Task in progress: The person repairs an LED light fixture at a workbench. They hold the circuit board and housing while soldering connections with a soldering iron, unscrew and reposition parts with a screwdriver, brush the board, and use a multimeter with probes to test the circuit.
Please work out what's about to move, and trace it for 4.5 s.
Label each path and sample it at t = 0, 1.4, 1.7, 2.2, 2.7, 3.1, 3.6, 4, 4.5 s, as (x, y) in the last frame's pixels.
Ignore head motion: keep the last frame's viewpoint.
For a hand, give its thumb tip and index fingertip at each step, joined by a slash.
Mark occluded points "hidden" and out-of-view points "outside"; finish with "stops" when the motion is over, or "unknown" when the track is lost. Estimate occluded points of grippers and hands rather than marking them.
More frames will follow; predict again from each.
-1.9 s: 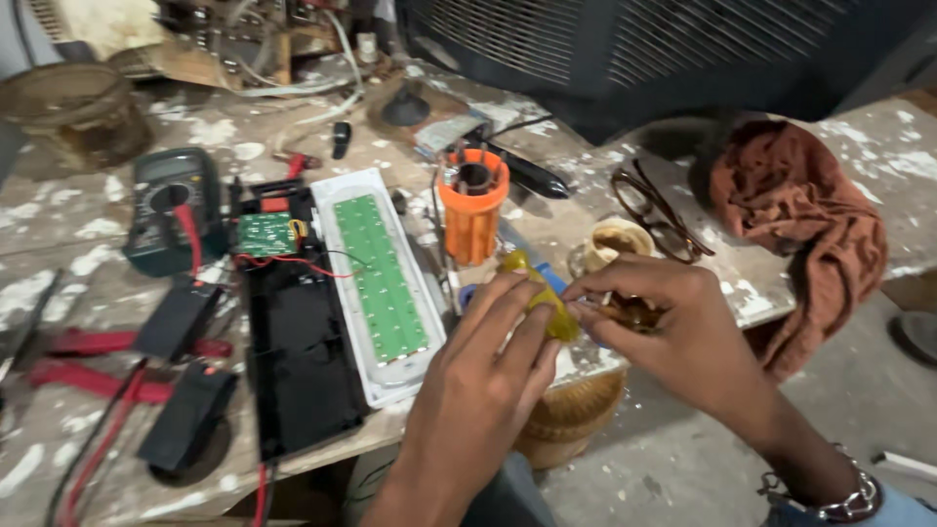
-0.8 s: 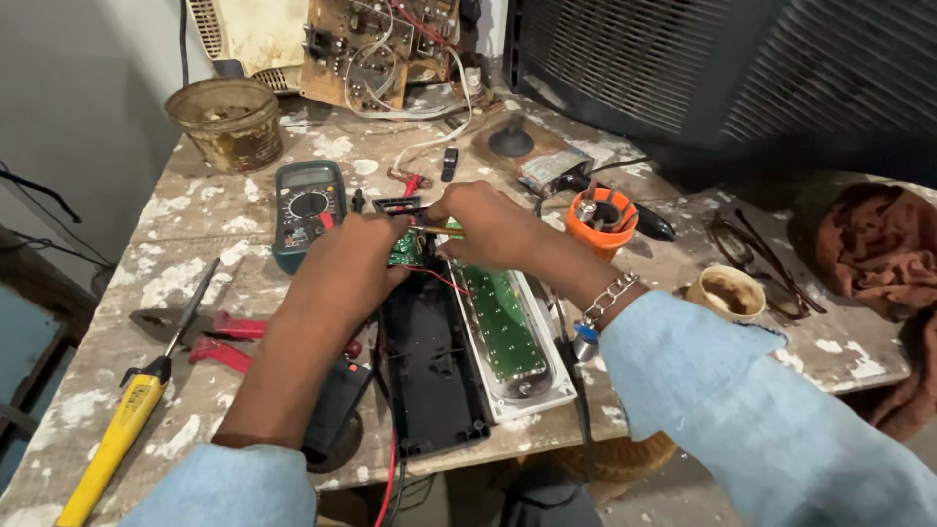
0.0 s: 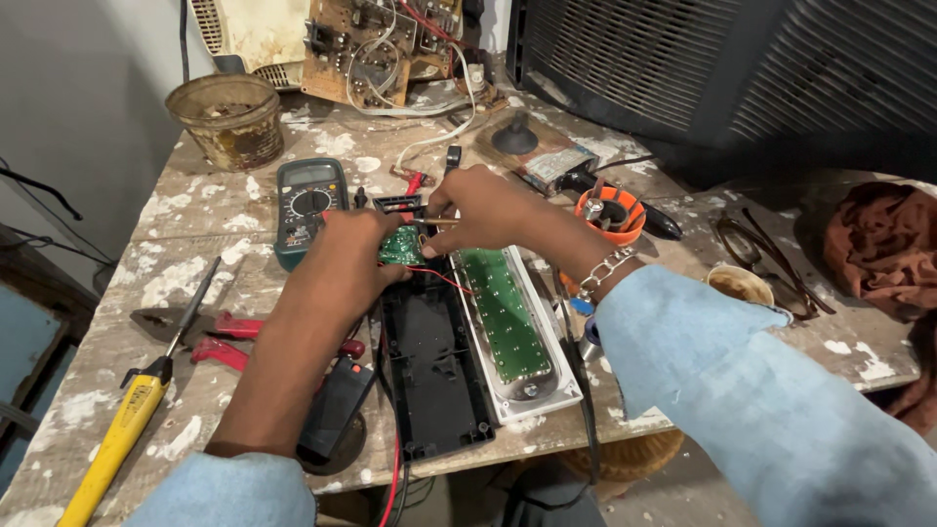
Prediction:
thin yellow tester screwdriver: (444, 222) (461, 184) (482, 192) (509, 193) (594, 205) (681, 285) (653, 348) (665, 344) (479, 213)
small circuit board with wires: (401, 246) (403, 238) (417, 239) (407, 234) (399, 230) (392, 227) (377, 222) (368, 221) (350, 218)
small black plastic switch slider: hidden hidden hidden (440, 202) (526, 233) (568, 304) (607, 367) (619, 375) (619, 375)
left hand: (401, 275)/(401, 221) (421, 258)/(416, 219) (429, 254)/(427, 231) (415, 258)/(412, 235) (396, 235)/(399, 224) (400, 233)/(400, 221) (391, 234)/(387, 212) (385, 234)/(383, 205) (371, 231)/(361, 202)
right hand: (431, 258)/(436, 222) (447, 212)/(453, 206) (452, 205)/(453, 196) (460, 195)/(460, 187) (551, 223)/(545, 227) (641, 304)/(640, 291) (630, 369)/(618, 342) (627, 359)/(636, 334) (442, 234)/(450, 218)

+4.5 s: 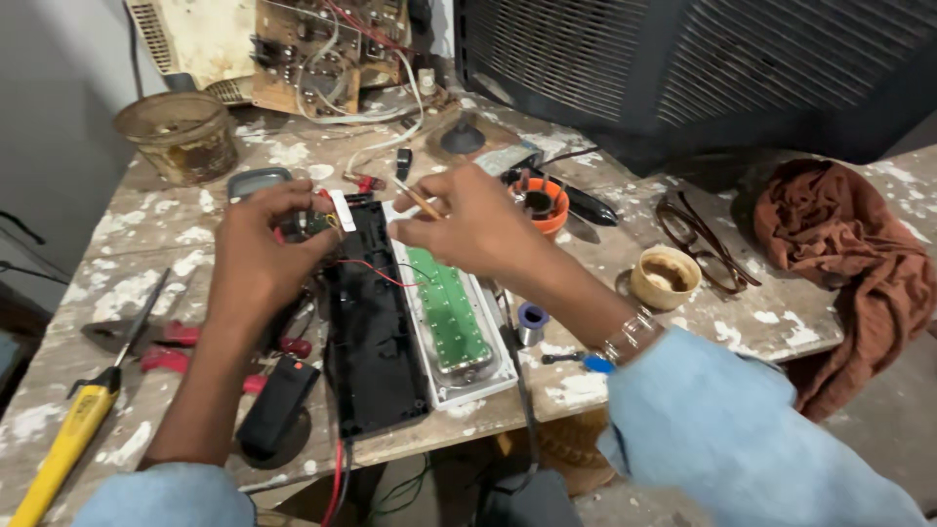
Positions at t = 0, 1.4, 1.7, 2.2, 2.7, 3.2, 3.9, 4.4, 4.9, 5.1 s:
thin yellow tester screwdriver: (430, 211) (398, 252) (372, 231) (394, 223) (441, 218) (451, 204) (439, 219) (352, 262) (409, 205) (525, 188)
small circuit board with wires: (307, 224) (315, 244) (316, 259) (322, 261) (328, 270) (332, 286) (327, 292) (316, 293) (301, 295) (294, 296)
left hand: (332, 236)/(320, 208) (338, 254)/(290, 200) (309, 240)/(308, 217) (303, 260)/(312, 230) (307, 267)/(318, 234) (322, 279)/(317, 246) (283, 279)/(266, 246) (366, 295)/(364, 264) (395, 260)/(409, 246) (493, 263)/(498, 239)
right hand: (394, 233)/(404, 218) (337, 243)/(346, 230) (324, 262)/(334, 242) (342, 233)/(356, 234) (406, 160)/(391, 187) (405, 153)/(413, 169) (388, 178)/(410, 195) (318, 200)/(291, 184) (412, 247)/(398, 181) (525, 233)/(503, 183)

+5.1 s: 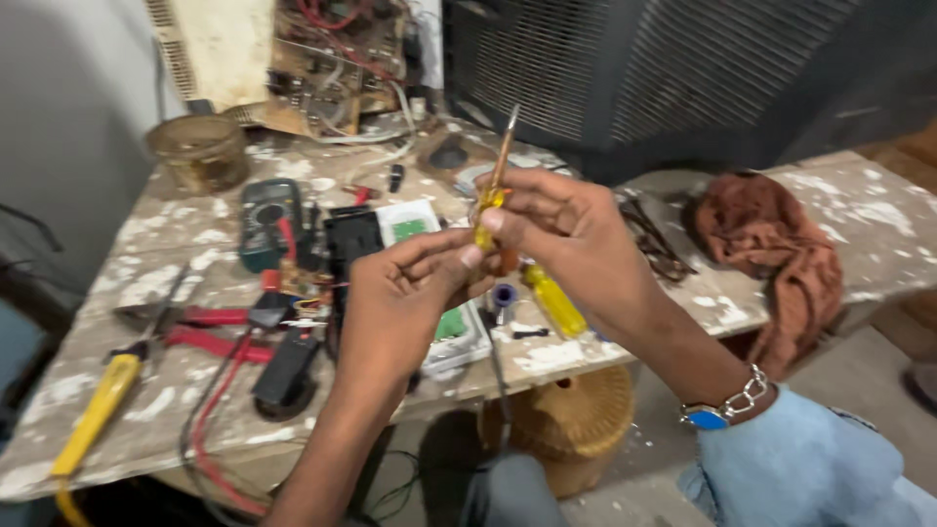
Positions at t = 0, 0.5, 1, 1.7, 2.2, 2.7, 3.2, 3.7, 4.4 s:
thin yellow tester screwdriver: (495, 187) (574, 252) (558, 257) (563, 263) (569, 270) stops
small circuit board with wires: (303, 281) (303, 281) (303, 281) (303, 281) (303, 281) (308, 290) (318, 289) stops
grey toothbrush: hidden (464, 261) (464, 261) (464, 261) (445, 238) (429, 219) (416, 202) (330, 254) (323, 292)
left hand: (470, 253)/(476, 235) (524, 306)/(520, 280) (465, 338)/(460, 304) (465, 349)/(450, 321) (375, 326)/(360, 303) (311, 295)/(293, 262) (305, 293)/(299, 277) (316, 302)/(299, 270) (319, 306)/(294, 268)
right hand: (495, 225)/(479, 186) (570, 256)/(569, 225) (558, 271)/(565, 256) (480, 266)/(485, 261) (471, 255)/(465, 253) (471, 249)/(474, 250) (436, 240)/(456, 227) (369, 281)/(361, 256) (408, 335)/(368, 285)

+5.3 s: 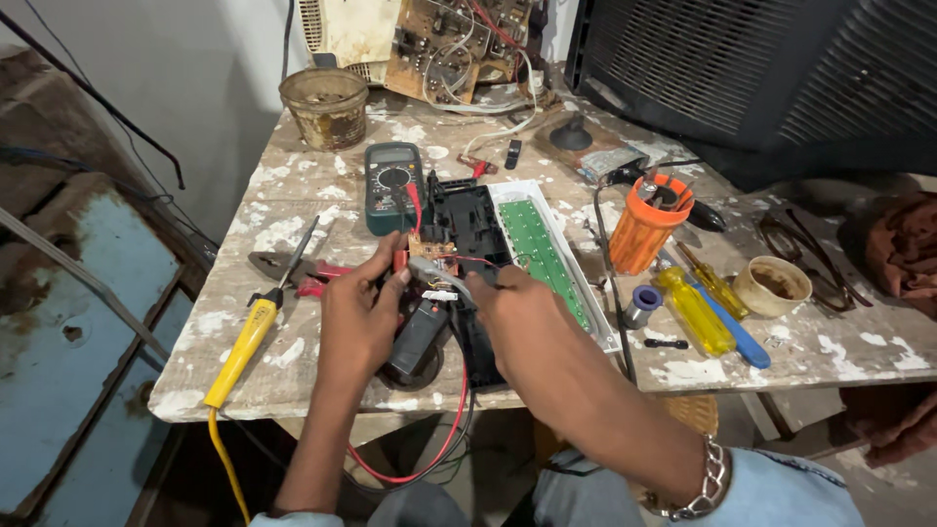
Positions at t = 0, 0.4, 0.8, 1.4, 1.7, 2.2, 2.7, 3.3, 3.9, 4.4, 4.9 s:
grey toothbrush: (457, 284) (456, 285) (454, 286) (471, 257) (486, 281) (486, 272) (489, 268) (480, 257) (485, 254) (489, 249) (483, 257)
left hand: (404, 275)/(394, 237) (404, 275)/(398, 236) (405, 271)/(397, 235) (401, 273)/(403, 237) (400, 268)/(401, 234) (396, 267)/(399, 236) (395, 265)/(398, 235) (387, 267)/(388, 237) (406, 267)/(398, 238) stops
right hand: (500, 321)/(480, 286) (487, 319)/(481, 295) (504, 329)/(479, 283) (505, 297)/(495, 261) (520, 315)/(510, 279) (519, 312)/(510, 278) (516, 307)/(509, 274) (503, 291)/(497, 258) (512, 292)/(499, 251) (502, 289)/(494, 249) (495, 291)/(493, 256)

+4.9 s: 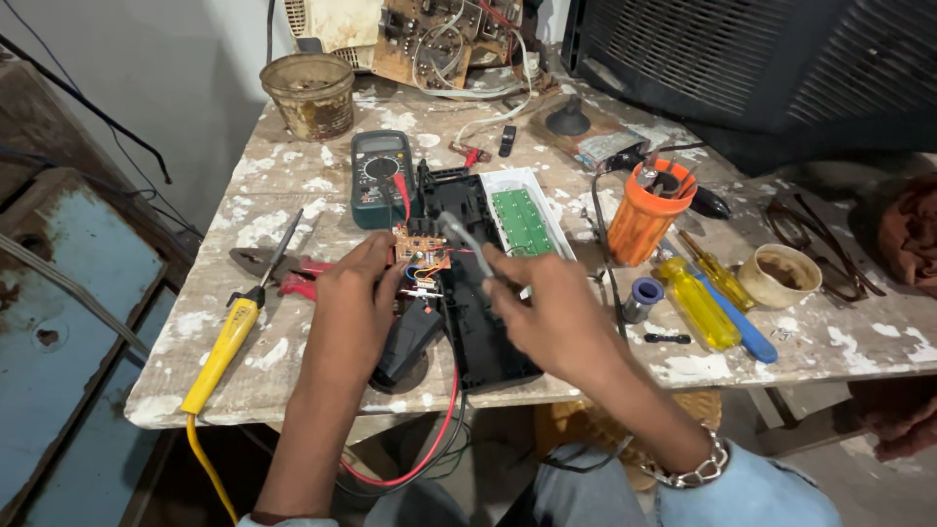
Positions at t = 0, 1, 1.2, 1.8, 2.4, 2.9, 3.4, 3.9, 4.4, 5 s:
grey toothbrush: (477, 250) (459, 280) (470, 277) (457, 262) (447, 260) (441, 264) (435, 283) (429, 256) (427, 265) (457, 258)
right hand: (490, 285)/(488, 249) (484, 327)/(470, 281) (496, 330)/(484, 283) (480, 315)/(471, 270) (474, 315)/(461, 268) (479, 318)/(458, 270) (476, 341)/(457, 288) (459, 303)/(445, 258) (463, 325)/(449, 270) (488, 320)/(474, 265)

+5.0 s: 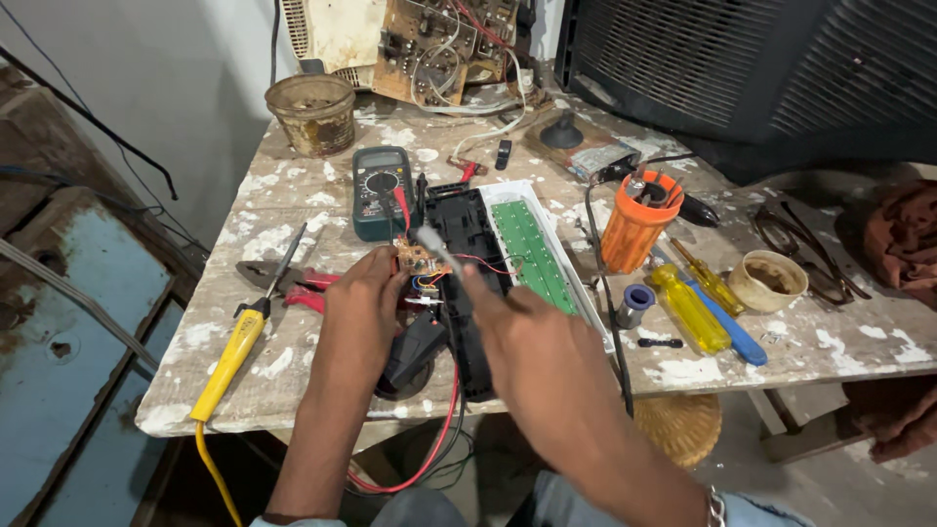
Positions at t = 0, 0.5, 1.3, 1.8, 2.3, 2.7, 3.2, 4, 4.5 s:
grey toothbrush: (455, 266) (465, 285) (460, 255) (462, 271) (456, 288) (476, 269) (479, 278) (472, 301) (500, 270)
right hand: (487, 326)/(472, 273) (494, 334)/(482, 289) (485, 302)/(469, 259) (481, 317)/(472, 277) (486, 337)/(470, 281) (494, 308)/(489, 271) (495, 321)/(490, 281) (505, 363)/(487, 304) (520, 313)/(516, 273)

